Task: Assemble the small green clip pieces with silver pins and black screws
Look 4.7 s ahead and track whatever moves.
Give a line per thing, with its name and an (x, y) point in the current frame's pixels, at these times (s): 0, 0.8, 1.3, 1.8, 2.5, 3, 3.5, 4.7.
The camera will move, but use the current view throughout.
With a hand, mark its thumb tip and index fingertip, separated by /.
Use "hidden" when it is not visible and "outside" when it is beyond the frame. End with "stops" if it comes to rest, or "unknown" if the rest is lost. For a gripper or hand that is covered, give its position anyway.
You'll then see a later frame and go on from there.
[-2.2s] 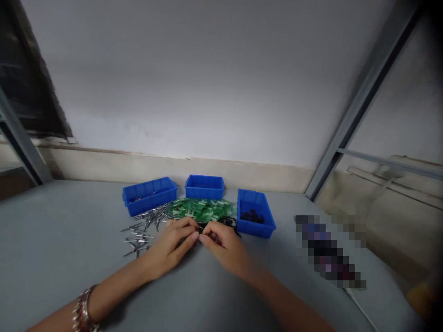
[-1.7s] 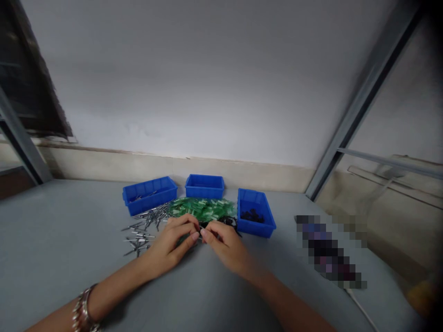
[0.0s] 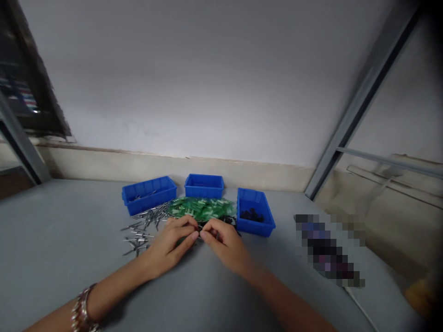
black screw: hidden hidden hidden hidden hidden (229, 249) (229, 249) (205, 245)
left hand: (198, 234)/(195, 249) (196, 232)/(196, 243) (197, 232)/(194, 245) (198, 235)/(195, 246) (197, 235)/(195, 243) (196, 234)/(197, 237) (195, 237)/(197, 240) (199, 242)/(201, 247)
right hand: (203, 234)/(204, 241) (201, 234)/(208, 246) (203, 231)/(208, 243) (205, 229)/(207, 240) (203, 230)/(203, 241) (250, 201)/(250, 204) (227, 236)/(224, 234) (209, 249)/(205, 248)

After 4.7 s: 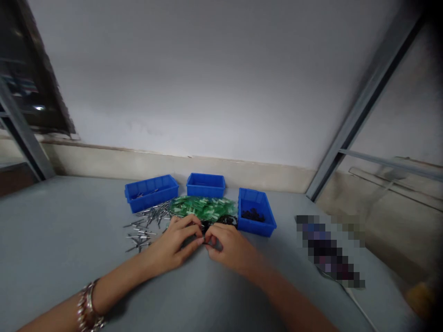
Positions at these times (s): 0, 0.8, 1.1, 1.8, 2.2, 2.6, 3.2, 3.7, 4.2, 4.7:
black screw: (206, 243) (203, 236) (204, 233) (220, 215) (219, 215) (221, 214) (216, 217) (215, 217) (216, 219) (240, 198)
left hand: (201, 240)/(203, 245) (201, 236)/(201, 236) (200, 233)/(201, 231) (197, 228)/(201, 229) (197, 229)/(202, 231) (198, 230)/(201, 232) stops
right hand: (211, 247)/(206, 246) (206, 239)/(204, 238) (207, 234)/(206, 238) (220, 211)/(217, 221) (220, 211)/(216, 219) (217, 215)/(219, 217) (216, 221)/(214, 219) (217, 221)/(213, 222) (217, 222)/(215, 226) (244, 201)/(242, 207)

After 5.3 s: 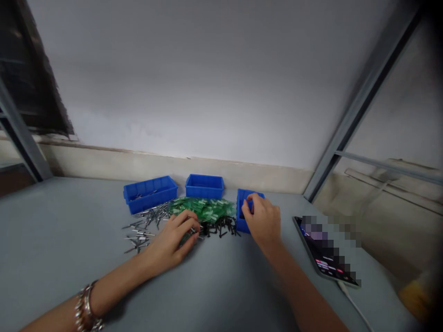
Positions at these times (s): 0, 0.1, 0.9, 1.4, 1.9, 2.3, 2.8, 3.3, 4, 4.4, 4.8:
left hand: (196, 234)/(200, 235) (196, 233)/(200, 235) (196, 234)/(200, 236) (196, 234)/(200, 236) (197, 234)/(200, 236) (196, 234)/(200, 237) (197, 237)/(201, 240) (197, 237)/(201, 240) (198, 242)/(206, 240) stops
right hand: (248, 201)/(248, 202) (239, 206)/(239, 207) (228, 225)/(226, 225) (230, 224)/(227, 225) (229, 224)/(228, 224) (230, 224)/(228, 225) (228, 225)/(227, 225) (220, 221)/(223, 221) (210, 227)/(206, 232) (218, 213)/(217, 220) (220, 209)/(215, 219)

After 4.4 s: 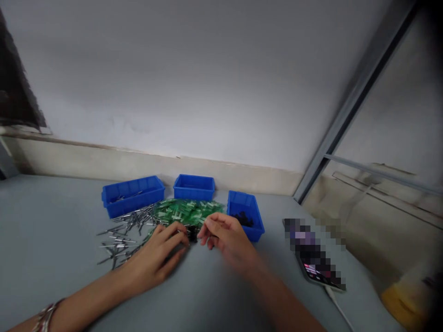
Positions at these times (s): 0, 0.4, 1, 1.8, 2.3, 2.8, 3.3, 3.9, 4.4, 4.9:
black screw: (206, 227) (208, 228) (219, 221) (212, 228) (210, 230) (212, 229) (209, 226) hidden hidden hidden
right hand: (205, 219)/(204, 226) (208, 214)/(202, 225) (219, 221)/(216, 211) (210, 231)/(205, 215) (207, 235)/(202, 220) (209, 233)/(203, 221) (205, 228)/(206, 211) (223, 219)/(215, 218) (241, 216)/(233, 210) (218, 240)/(204, 235)

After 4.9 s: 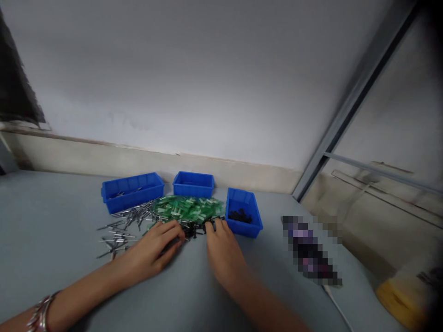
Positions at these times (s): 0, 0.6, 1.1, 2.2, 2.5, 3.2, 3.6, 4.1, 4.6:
right hand: (217, 237)/(203, 231) (219, 238)/(205, 233) (219, 239)/(203, 234) (206, 222)/(205, 218) (204, 228)/(201, 221) (204, 226)/(200, 220) stops

